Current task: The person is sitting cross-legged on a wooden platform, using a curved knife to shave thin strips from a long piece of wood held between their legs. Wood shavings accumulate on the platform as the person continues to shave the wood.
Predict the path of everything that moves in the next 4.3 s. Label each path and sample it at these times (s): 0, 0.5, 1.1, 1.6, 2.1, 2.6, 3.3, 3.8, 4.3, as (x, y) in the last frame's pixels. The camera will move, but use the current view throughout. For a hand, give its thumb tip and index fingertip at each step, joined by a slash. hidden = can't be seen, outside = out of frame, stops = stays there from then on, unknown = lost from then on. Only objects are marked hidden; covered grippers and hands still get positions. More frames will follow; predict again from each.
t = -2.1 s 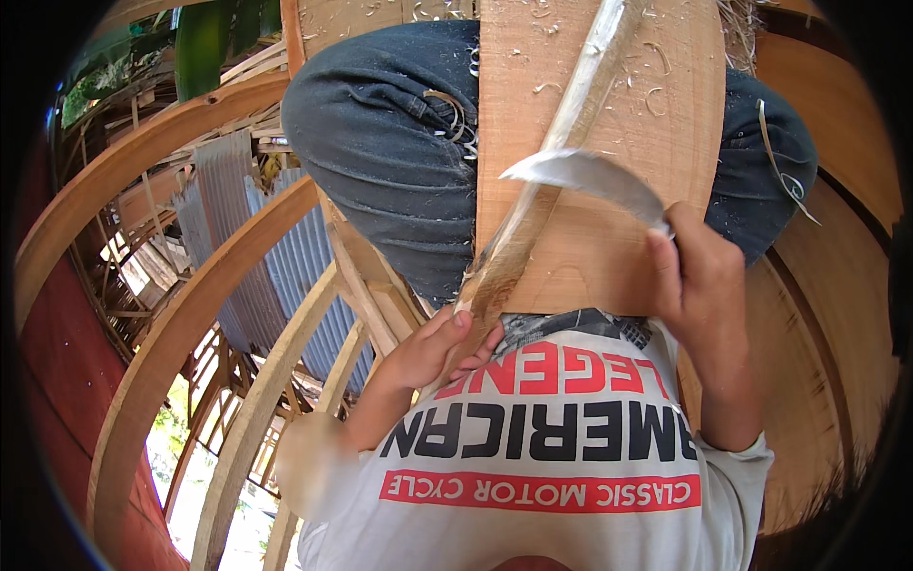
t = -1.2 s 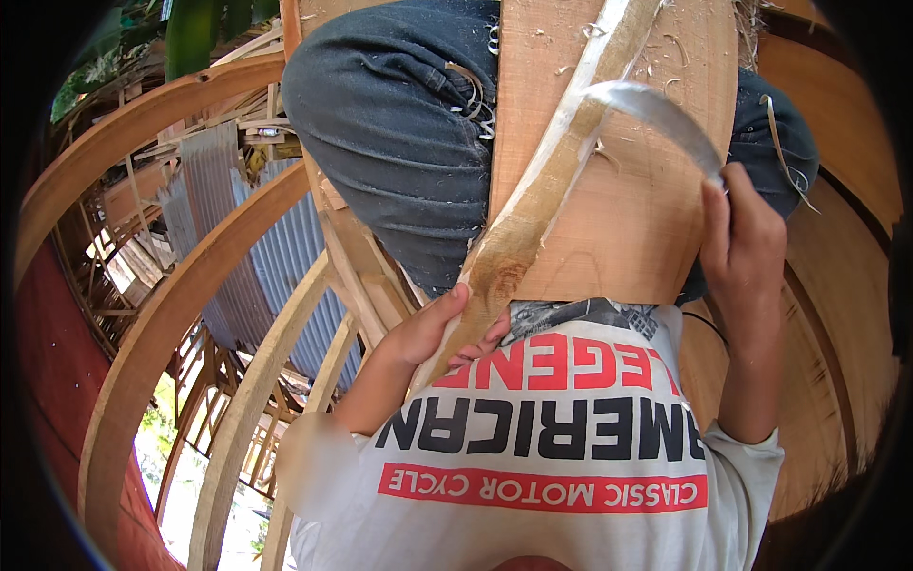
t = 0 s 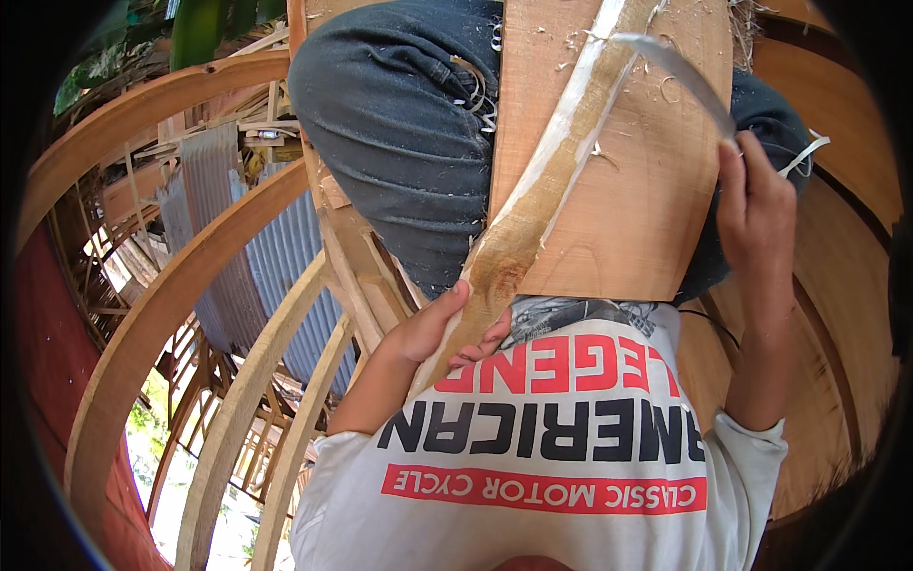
curved knife: (685, 71) (745, 39) (599, 239) (611, 191) (622, 185) (732, 80) (767, 64) hidden (558, 116)
long wooden stick: (588, 100) (604, 98) (616, 91) (606, 93) (615, 97) (604, 103) (596, 99) (565, 44) (578, 37)
left hand: (456, 271)/(486, 337) (474, 294)/(499, 330) (500, 312)/(496, 318) (500, 313)/(500, 307) (502, 317)/(497, 316) (500, 319)/(496, 318) (487, 305)/(473, 334) (429, 254)/(451, 307) (423, 243)/(449, 304)
right hand: (722, 144)/(729, 162) (755, 94)/(758, 112) (632, 266)/(656, 262) (645, 226)/(670, 224) (669, 219)/(686, 222) (740, 141)/(742, 158) (778, 115)/(773, 134) unknown

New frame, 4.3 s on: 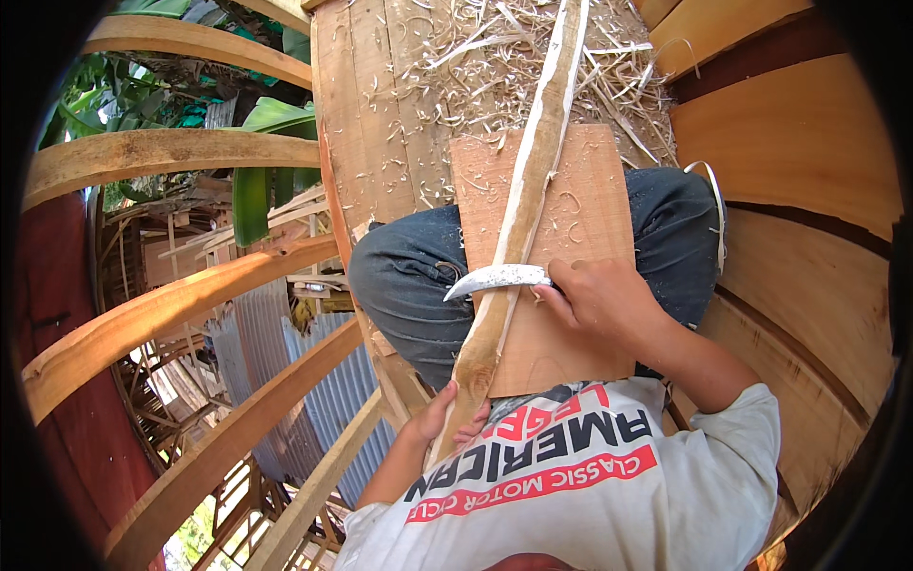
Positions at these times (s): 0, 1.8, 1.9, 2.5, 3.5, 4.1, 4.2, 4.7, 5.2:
curved knife: (514, 274) (550, 183) (547, 197) (563, 159) (551, 121) (567, 135) (557, 144) (587, 159) (592, 159)
long wooden stick: (526, 197) (529, 212) (528, 220) (529, 208) (526, 209) (538, 211) (537, 212) (547, 222) (554, 219)
left hand: (445, 378)/(473, 420) (461, 368)/(487, 417) (462, 369)/(488, 418) (460, 362)/(488, 411) (460, 367)/(487, 415) (466, 368)/(498, 415) (464, 372)/(498, 420) (473, 405)/(479, 435) (477, 414)/(473, 440)
right hand: (543, 282)/(568, 280) (581, 212)/(603, 215) (578, 219)/(600, 221) (592, 178)/(613, 186) (581, 133)/(603, 140) (598, 149)/(614, 149) (594, 152)/(612, 155) (608, 192)/(625, 204) (614, 186)/(639, 204)

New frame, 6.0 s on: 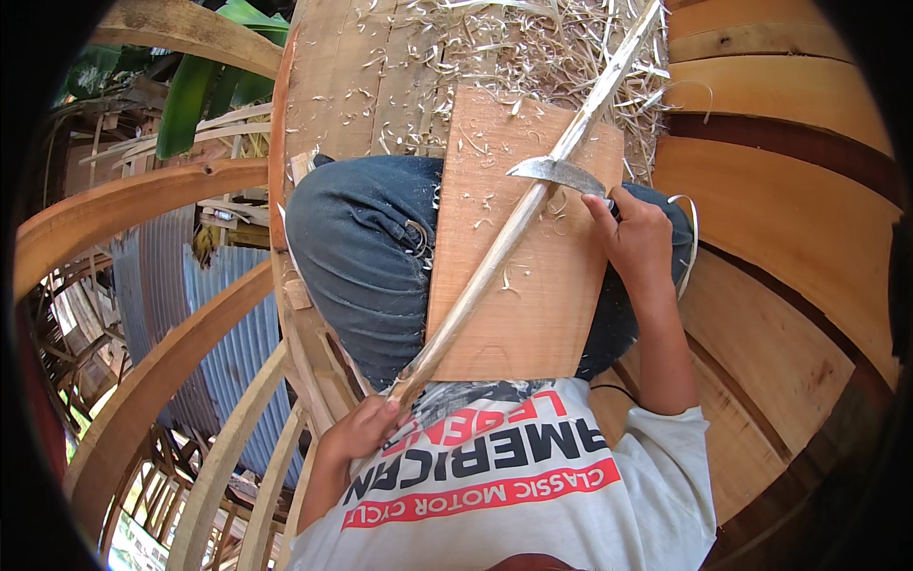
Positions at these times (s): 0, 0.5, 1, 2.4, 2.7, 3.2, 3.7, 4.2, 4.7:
curved knife: (571, 174) (568, 187) (653, 136) (590, 199) (654, 138) (567, 232) (582, 182) (651, 164) (609, 206)
long wooden stick: (524, 211) (536, 220) (550, 218) (549, 235) (554, 223) (539, 218) (526, 215) (519, 215) (485, 180)
left hand: (393, 398)/(389, 430) (396, 404)/(393, 426) (408, 418)/(402, 421) (417, 426)/(395, 413) (419, 424)/(398, 405) (415, 422)/(378, 406) (412, 421)/(375, 401) (407, 406)/(362, 389) (401, 382)/(368, 368)
right hand: (583, 196)/(617, 218) (582, 211)/(610, 233) (656, 168)/(667, 201) (600, 223)/(628, 253) (659, 161)/(676, 197) (578, 255)/(607, 280) (595, 205)/(631, 229) (651, 197)/(661, 239) (578, 251)/(595, 273)

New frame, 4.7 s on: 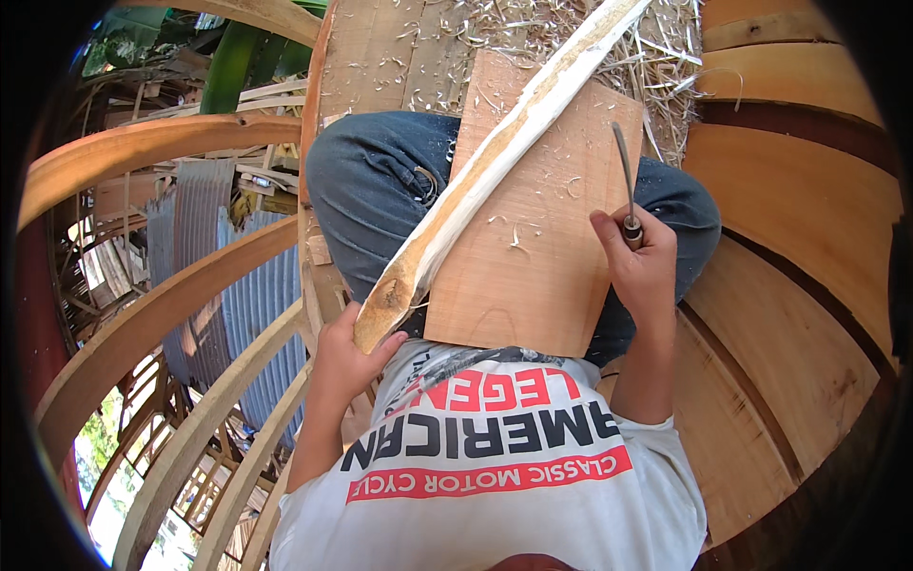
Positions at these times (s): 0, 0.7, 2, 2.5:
curved knife: (626, 174) (550, 238) (580, 221) (545, 290)
long wooden stick: (506, 146) (590, 126) (612, 107) (637, 131)
left hand: (404, 336)/(374, 320) (470, 354)/(452, 296) (485, 333)/(474, 275) (494, 343)/(488, 283)
right hand: (592, 217)/(610, 243) (587, 225)/(604, 253) (603, 231)/(625, 240) (548, 305)/(581, 298)

